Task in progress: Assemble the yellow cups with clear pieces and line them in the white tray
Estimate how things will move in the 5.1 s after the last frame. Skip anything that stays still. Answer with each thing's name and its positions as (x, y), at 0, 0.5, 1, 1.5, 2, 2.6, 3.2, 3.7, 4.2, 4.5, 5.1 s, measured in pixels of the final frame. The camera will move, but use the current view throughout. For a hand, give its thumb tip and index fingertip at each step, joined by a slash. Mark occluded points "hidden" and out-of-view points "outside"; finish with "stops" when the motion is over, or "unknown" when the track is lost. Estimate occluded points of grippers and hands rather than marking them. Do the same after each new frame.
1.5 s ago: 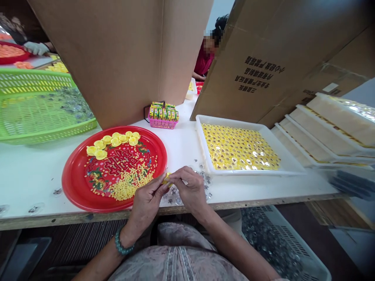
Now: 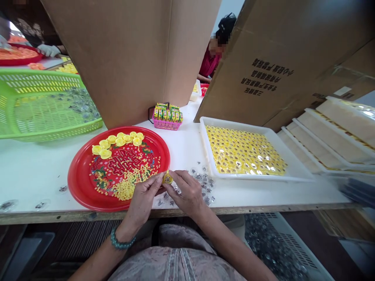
left hand: (164, 178)/(168, 172) (166, 180)/(165, 173) (168, 181)/(169, 172) (169, 183)/(166, 173) (168, 182)/(167, 173) (168, 184)/(170, 176) (171, 184)/(167, 170) (173, 187)/(173, 178) (170, 183)/(171, 172) (163, 179)/(167, 172) (162, 179)/(162, 177)
right hand: (169, 183)/(167, 173) (169, 186)/(166, 174) (170, 188)/(166, 175) (168, 185)/(163, 176) (168, 185)/(164, 175) (169, 187)/(164, 178) (172, 180)/(168, 172) (174, 178)/(170, 182) (173, 187)/(169, 175) (172, 190)/(172, 176) (178, 193)/(175, 178)

